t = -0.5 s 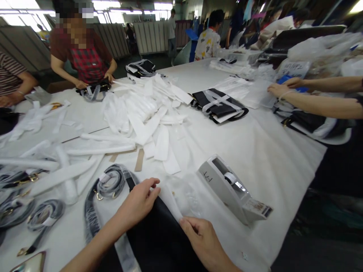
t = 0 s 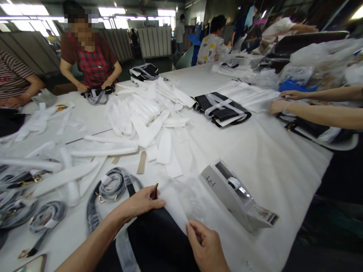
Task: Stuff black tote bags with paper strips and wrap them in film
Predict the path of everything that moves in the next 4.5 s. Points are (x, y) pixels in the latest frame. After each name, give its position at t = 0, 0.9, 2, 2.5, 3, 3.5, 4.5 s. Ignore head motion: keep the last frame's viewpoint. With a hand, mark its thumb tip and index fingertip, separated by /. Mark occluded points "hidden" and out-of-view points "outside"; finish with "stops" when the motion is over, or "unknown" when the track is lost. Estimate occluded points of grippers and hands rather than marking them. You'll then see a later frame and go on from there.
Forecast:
black tote bag: (149, 243) (147, 242) (147, 252) (138, 236) (143, 253) (143, 253) (127, 257)
white foam paper strip: (176, 207) (173, 202) (189, 217) (175, 212) (158, 206) stops
white foam paper strip: (164, 147) (164, 147) (164, 147) (164, 147) (122, 218) outside outside
left hand: (165, 200)/(161, 201) (160, 205)/(154, 202) (182, 232)/(180, 217) (187, 227)/(180, 212) (98, 216)/(123, 210) outside outside
right hand: (186, 224)/(183, 233) (172, 211)/(172, 217) (190, 258)/(191, 234) (175, 162)/(181, 154) unknown

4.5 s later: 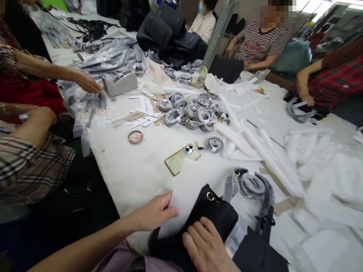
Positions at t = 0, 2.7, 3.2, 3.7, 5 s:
black tote bag: (230, 243) (236, 252) outside (229, 269) (229, 269)
right hand: (188, 236)/(186, 244) (187, 202)/(194, 205) (274, 265)/(269, 245) outside outside

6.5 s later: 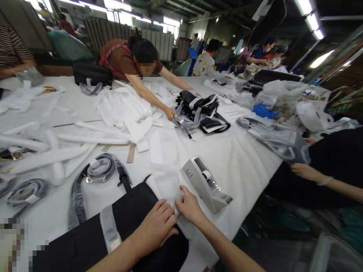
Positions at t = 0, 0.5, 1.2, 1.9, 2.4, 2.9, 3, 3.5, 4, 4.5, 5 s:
translucent film strip: (173, 193) (178, 195) (183, 192) outside outside outside outside (127, 254) (127, 253) (120, 263) (124, 260)
left hand: (177, 228)/(175, 223) (176, 228)/(178, 220) (176, 228)/(176, 221) (167, 269)/(168, 237) (168, 255)/(168, 230) unknown
right hand: (176, 200)/(177, 188) (177, 210)/(177, 195) (192, 193)/(197, 199) (169, 239)/(178, 252) (152, 251)/(160, 249) outside outside outside outside outside outside

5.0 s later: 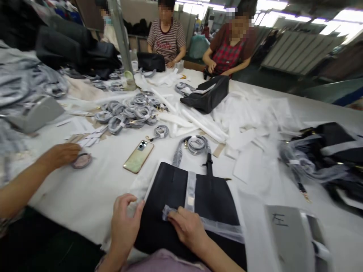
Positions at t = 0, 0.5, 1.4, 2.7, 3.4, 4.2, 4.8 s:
translucent film strip: (213, 227) (207, 224) (208, 224) (191, 222) (192, 218) (189, 220) (188, 222)
left hand: (141, 203)/(137, 201) (131, 187)/(128, 193) (130, 179)/(136, 179) (179, 227)/(187, 216) (181, 225)/(194, 215) (196, 237)/(201, 222) (215, 251)/(223, 233)
right hand: (171, 217)/(168, 216) (171, 215)/(167, 215) (171, 215)/(167, 214) (187, 213)/(189, 213) (244, 213)/(231, 200) (223, 226)/(216, 217) (235, 230)/(233, 217)

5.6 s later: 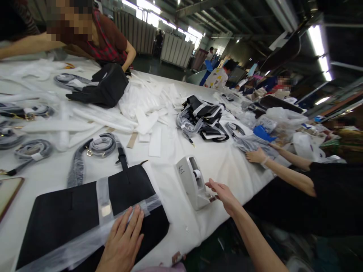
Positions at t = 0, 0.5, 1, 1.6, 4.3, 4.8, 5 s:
black tote bag: (99, 221) (99, 221) (99, 221) (99, 221) (99, 221) (99, 197) (88, 200)
translucent film strip: (99, 236) (101, 234) (104, 236) (77, 240) (117, 203) stops
coiled wrapped strap: (102, 144) (102, 144) (102, 144) (102, 144) (106, 142) (90, 130) (80, 129)
left hand: (139, 229)/(145, 211) (139, 229)/(145, 212) (140, 229)/(146, 212) (137, 228)/(143, 209) (99, 138)/(91, 131) (88, 122)/(87, 123) (78, 125)/(80, 118)
right hand: (211, 178)/(208, 184) (207, 184)/(207, 190) (220, 214)/(220, 222) (194, 219)/(196, 222) unknown

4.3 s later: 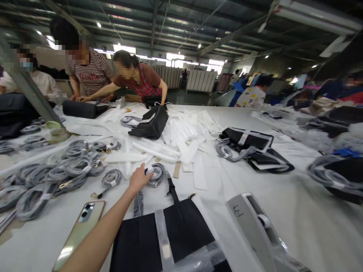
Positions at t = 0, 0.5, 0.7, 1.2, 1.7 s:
black tote bag: (166, 243) (166, 241) (165, 240) (165, 237) (162, 219)
coiled wrapped strap: (155, 175) (147, 165) (144, 166) (158, 176) (147, 181)
left hand: (152, 172)/(145, 165) (148, 159)/(145, 159) (144, 163)/(144, 157) (158, 183)/(167, 165) (149, 178)/(150, 174)

